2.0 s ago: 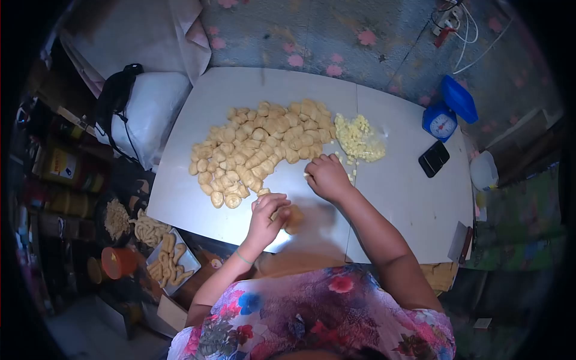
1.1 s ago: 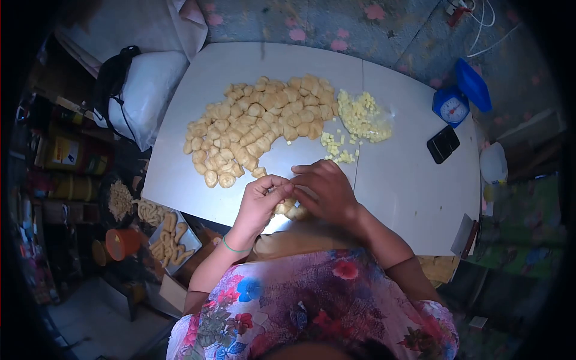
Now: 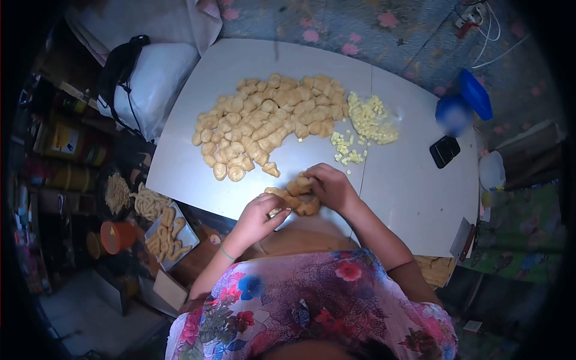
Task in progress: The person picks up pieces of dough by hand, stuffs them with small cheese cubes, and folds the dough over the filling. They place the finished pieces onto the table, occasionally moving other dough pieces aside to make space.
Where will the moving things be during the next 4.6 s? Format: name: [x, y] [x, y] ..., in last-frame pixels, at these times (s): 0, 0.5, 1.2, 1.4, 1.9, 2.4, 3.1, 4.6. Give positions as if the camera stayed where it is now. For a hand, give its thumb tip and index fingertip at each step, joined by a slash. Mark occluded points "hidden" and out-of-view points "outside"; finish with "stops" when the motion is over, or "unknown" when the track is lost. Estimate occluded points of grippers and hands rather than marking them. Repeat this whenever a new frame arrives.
round dough ball: hidden hidden [299, 186] [298, 181] [290, 182] [260, 175] [277, 170] hidden
small dough ball: [304, 183] [314, 181] [341, 209] [341, 209] [341, 209] [341, 209] hidden [348, 213]
left hand: [287, 214]/[284, 208] [299, 194]/[299, 191] [302, 191]/[297, 177] [303, 187]/[301, 179] [288, 180]/[289, 169] [258, 170]/[263, 154] [273, 173]/[272, 160] [282, 176]/[287, 163]
right hand: [309, 183]/[305, 178] [314, 187]/[319, 179] [316, 184]/[314, 177] [309, 180]/[309, 167] [302, 181]/[299, 175] [304, 141]/[303, 138] [281, 175]/[285, 149] [348, 205]/[346, 200]

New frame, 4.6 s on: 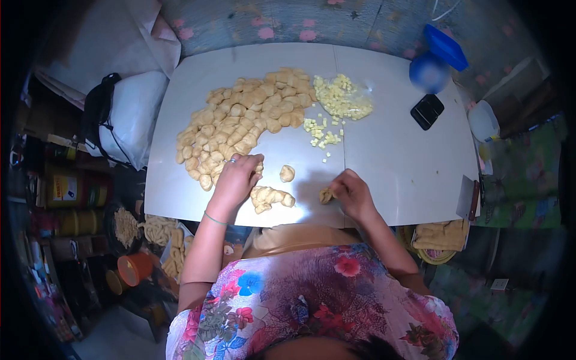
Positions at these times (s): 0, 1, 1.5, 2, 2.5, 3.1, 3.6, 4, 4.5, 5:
small dough piece: [258, 168] [283, 160] stops
small dough ball: [326, 194] [347, 193] stops
small dough ball: hidden hidden [285, 198] [305, 198] [322, 178] [326, 192] stops
clump of dough pieces: [265, 198] [265, 198] [271, 193] [272, 202] [276, 193] [281, 199] [279, 193] [286, 176] [277, 166] [277, 174]
left hand: [260, 173]/[261, 159] [272, 181]/[276, 185] [273, 202]/[276, 194] [265, 198]/[268, 189] [267, 190]/[265, 178] [219, 174]/[218, 167] [269, 178]/[290, 180] [277, 180]/[291, 163] [289, 170]/[286, 151] [288, 182]/[267, 131]
right hand: [332, 187]/[330, 183] [279, 183]/[274, 176] [293, 198]/[290, 188] [310, 201]/[304, 197] [316, 187]/[315, 176] [283, 208]/[274, 186] [303, 172]/[303, 162] [316, 164]/[317, 161] [296, 167]/[295, 149] [291, 184]/[284, 172]

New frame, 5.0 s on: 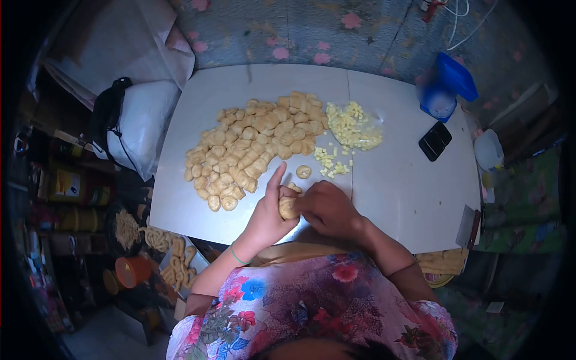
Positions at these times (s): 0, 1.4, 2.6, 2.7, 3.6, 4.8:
clump of dough pieces: [288, 207] [271, 196] [277, 202] [270, 198] [295, 194] [288, 201]
small dough piece: hidden [360, 193] [339, 196] stops
small dough ball: hidden hidden [358, 176] [365, 194] [344, 215] [344, 215]
left hand: [297, 214]/[280, 164] [279, 200]/[279, 184] [285, 204]/[286, 190] [274, 196]/[278, 183] [287, 194]/[295, 181] [283, 197]/[288, 187]
right hand: [300, 217]/[295, 206] [361, 182]/[356, 176] [354, 179]/[356, 174] [361, 190]/[359, 182] [327, 176]/[324, 173] [300, 207]/[294, 192]

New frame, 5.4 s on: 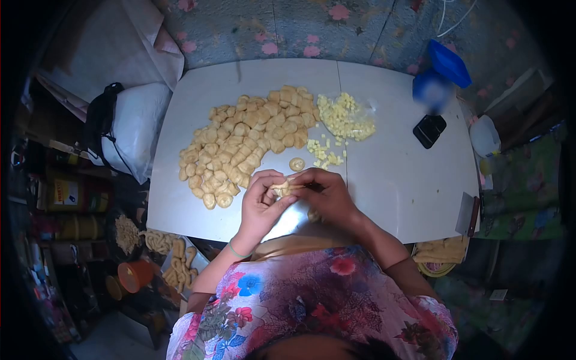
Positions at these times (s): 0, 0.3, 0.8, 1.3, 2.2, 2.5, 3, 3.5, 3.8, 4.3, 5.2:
clump of dough pieces: [283, 189] [291, 187] [247, 208] hidden hidden hidden hidden hidden hidden hidden hidden
small dough piece: hidden [316, 184] [381, 204] [357, 207] hidden hidden hidden hidden hidden hidden hidden
handful of stuffed dough balls: hidden hidden hidden hidden [307, 196] [270, 210] [257, 180] [277, 168] [147, 268] [88, 322] hidden
left hand: [287, 196]/[284, 182] [272, 193]/[274, 186] [246, 209]/[243, 201] [285, 190]/[278, 172] [295, 193]/[292, 183] [271, 208]/[263, 195] [196, 237]/[198, 220] [170, 260]/[178, 251] [141, 284]/[128, 264] [97, 321]/[85, 326] [151, 248]/[144, 234]
right hand: [296, 194]/[293, 184] [322, 183]/[320, 172] [380, 201]/[379, 198] [310, 222]/[314, 212] [309, 211]/[308, 192] [278, 187]/[259, 184] [251, 186]/[254, 165] [264, 170]/[276, 150] [153, 255]/[149, 236] [102, 334]/[80, 325] [179, 218]/[182, 203]

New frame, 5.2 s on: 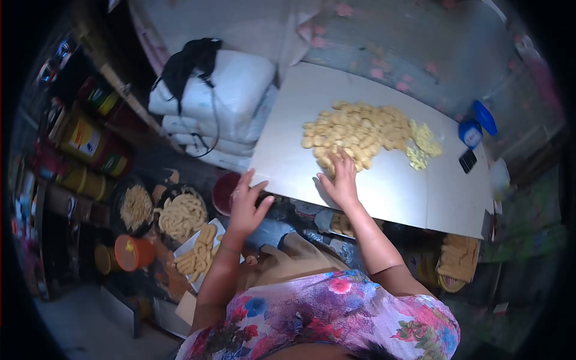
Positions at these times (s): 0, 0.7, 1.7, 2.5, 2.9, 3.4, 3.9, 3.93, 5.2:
bunch of dough pieces: [326, 160] [326, 160] [352, 163] [365, 158] [404, 187] [439, 169] stops
small dough piece: hidden hidden hidden hidden hidden [393, 164] [406, 160] [409, 159] [406, 169]
left hand: [270, 200]/[264, 183] [330, 138]/[324, 131] [355, 172]/[345, 150] [359, 168]/[342, 149] [380, 207]/[390, 191] [393, 172]/[396, 156] [403, 162]/[408, 145] [404, 162]/[408, 145] [401, 164]/[402, 150]
right hand: [321, 173]/[329, 160] [362, 181]/[362, 157] [364, 180]/[361, 159] [361, 163]/[362, 141] [393, 201]/[386, 191] [434, 162]/[430, 157] [425, 163]/[421, 159] [423, 164]/[418, 160] [410, 187]/[409, 176]

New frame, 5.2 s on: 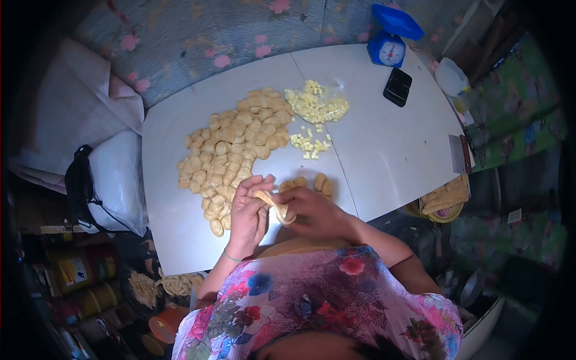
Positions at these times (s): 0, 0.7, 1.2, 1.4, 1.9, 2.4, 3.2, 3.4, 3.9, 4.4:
small dough piece: [273, 203] [253, 202] [253, 205] [259, 204] [271, 202] [286, 208] hidden hidden hidden hidden
small dough ball: hidden hidden hidden hidden hidden hidden [287, 194] [302, 173] [355, 157] [369, 185]
small cheese cube: hidden hidden [334, 146] [340, 153] [341, 157] hidden hidden hidden hidden hidden
left hand: [264, 198]/[259, 177] [253, 206]/[256, 193] [269, 213]/[264, 203] [270, 208]/[267, 196] [286, 204]/[286, 191] [285, 201]/[290, 200] [285, 216]/[283, 209] [285, 219]/[286, 208] [270, 209]/[271, 195] [287, 216]/[283, 208]
right hand: [287, 226]/[278, 213] [362, 160]/[357, 150] [342, 148]/[341, 144] [344, 153]/[343, 150] [349, 158]/[345, 151] [292, 203]/[283, 196] [297, 200]/[287, 193] [305, 199]/[297, 190] [348, 159]/[347, 152] [321, 165]/[324, 159]

